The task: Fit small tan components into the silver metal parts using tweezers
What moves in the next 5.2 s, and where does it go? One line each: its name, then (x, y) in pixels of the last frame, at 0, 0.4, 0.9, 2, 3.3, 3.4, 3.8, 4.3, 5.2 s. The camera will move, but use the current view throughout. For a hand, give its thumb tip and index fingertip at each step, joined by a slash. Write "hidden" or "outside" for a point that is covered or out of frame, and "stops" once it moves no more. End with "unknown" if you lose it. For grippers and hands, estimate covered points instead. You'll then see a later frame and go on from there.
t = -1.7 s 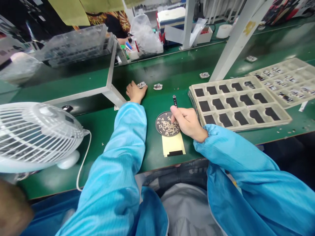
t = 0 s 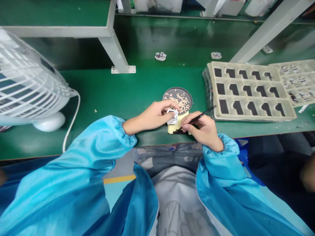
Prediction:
black tweezers: (195, 119) (206, 115) (205, 115) (206, 114) (281, 69) (277, 68) (288, 62) (187, 106) (193, 109)
silver-white housing part: (172, 117) (174, 117) (175, 116) (177, 113) (182, 109) (181, 110) (181, 114) (176, 122) (173, 116)
small dark circuit board: (268, 75) (268, 75) (268, 75) (268, 75) (270, 74) (268, 73) (267, 71) (179, 111) (178, 110)
left hand: (174, 115)/(180, 112) (173, 116)/(180, 112) (173, 116)/(179, 113) (176, 112)/(182, 107) (181, 109)/(173, 105) (180, 108)/(173, 105) (180, 106)/(172, 109) (183, 113)/(176, 119) (182, 111)/(174, 118)
right hand: (183, 126)/(185, 124) (187, 116)/(189, 115) (184, 117)/(187, 115) (185, 118)/(188, 114) (269, 75)/(280, 76) (268, 73)/(280, 76) (263, 73)/(272, 69) (180, 111)/(177, 107) (179, 113)/(181, 111)

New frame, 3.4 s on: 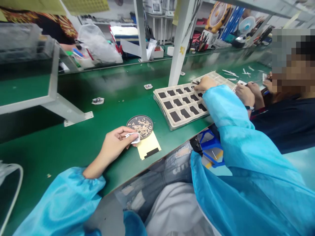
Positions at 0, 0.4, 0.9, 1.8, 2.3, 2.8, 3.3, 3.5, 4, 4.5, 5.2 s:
black tweezers: (195, 83) (195, 81) (144, 131) (152, 130) (150, 130) (150, 127) (152, 126) (150, 126) (150, 128) (150, 127) (148, 131)
silver-white housing part: (133, 138) (134, 142) (126, 151) (124, 147) (125, 136) (129, 136) (129, 135) (128, 135) (128, 136) (128, 137) (125, 139)
small dark circuit board: (193, 87) (188, 88) (139, 138) (139, 136) (137, 137) (138, 136) (138, 136) hidden hidden hidden hidden
left hand: (141, 134)/(136, 133) (139, 133)/(136, 137) (141, 138)/(142, 144) (141, 136)/(140, 144) (129, 128)/(138, 127) (141, 138)/(141, 127) (142, 139)/(141, 127) (142, 139)/(141, 127) (142, 138)/(142, 128) (142, 137)/(142, 137) (138, 138)/(141, 137)
right hand: (194, 87)/(199, 87) (188, 89)/(191, 86) (139, 138)/(137, 134) (141, 138)/(144, 135) (140, 139)/(146, 140) (141, 135)/(149, 139) (139, 135)/(147, 130) (139, 136)/(145, 129) (139, 138)/(144, 133) (136, 139)/(145, 134) (140, 138)/(141, 136)

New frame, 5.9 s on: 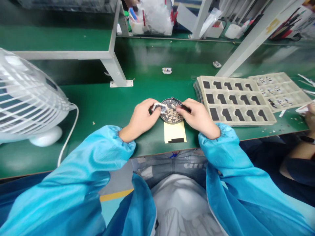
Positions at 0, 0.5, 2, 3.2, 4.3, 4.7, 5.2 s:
black tweezers: (181, 106) (207, 124) (190, 127) (194, 126) (202, 121) (202, 121) (204, 123)
silver-white housing part: (159, 108) (148, 72) (134, 67) stops
silver-white housing part: (167, 70) (167, 70) (171, 120) (173, 122) (174, 121) (175, 120) (176, 118)
left hand: (158, 108)/(160, 109) (150, 72)/(148, 64) (175, 118)/(178, 113) (175, 120)/(178, 117) (171, 123)/(178, 116) (176, 119)/(180, 113) (175, 113)/(177, 110)
right hand: (177, 110)/(177, 111) (200, 124)/(192, 130) (179, 134)/(180, 132) (184, 131)/(184, 130) (187, 123)/(187, 120) (187, 124)/(188, 120) (192, 122)/(196, 121)

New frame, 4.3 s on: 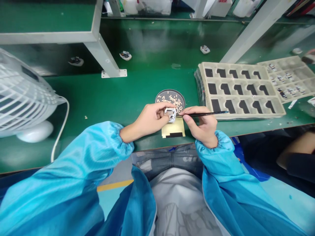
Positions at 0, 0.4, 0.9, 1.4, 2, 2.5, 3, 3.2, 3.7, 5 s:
black tweezers: (202, 114) (202, 114) (204, 116) outside hidden hidden hidden hidden hidden hidden
silver-white housing part: (170, 115) (171, 114) (171, 111) (166, 107) (161, 103) (160, 102) (157, 101) (158, 102) (158, 102) (162, 102)
cream compartment tray: (240, 89) (240, 89) (240, 89) (240, 89) outside hidden hidden hidden hidden hidden
left hand: (167, 117)/(175, 109) (173, 112)/(177, 105) (172, 106)/(175, 103) (174, 108)/(170, 100) (169, 103)/(165, 97) (169, 102)/(164, 97) (165, 100)/(162, 96) (165, 101)/(163, 98) (162, 101)/(163, 98) (167, 97)/(161, 97)
right hand: (184, 117)/(185, 113) (184, 118)/(186, 113) (190, 115)/(195, 114) (306, 80)/(276, 84) unknown

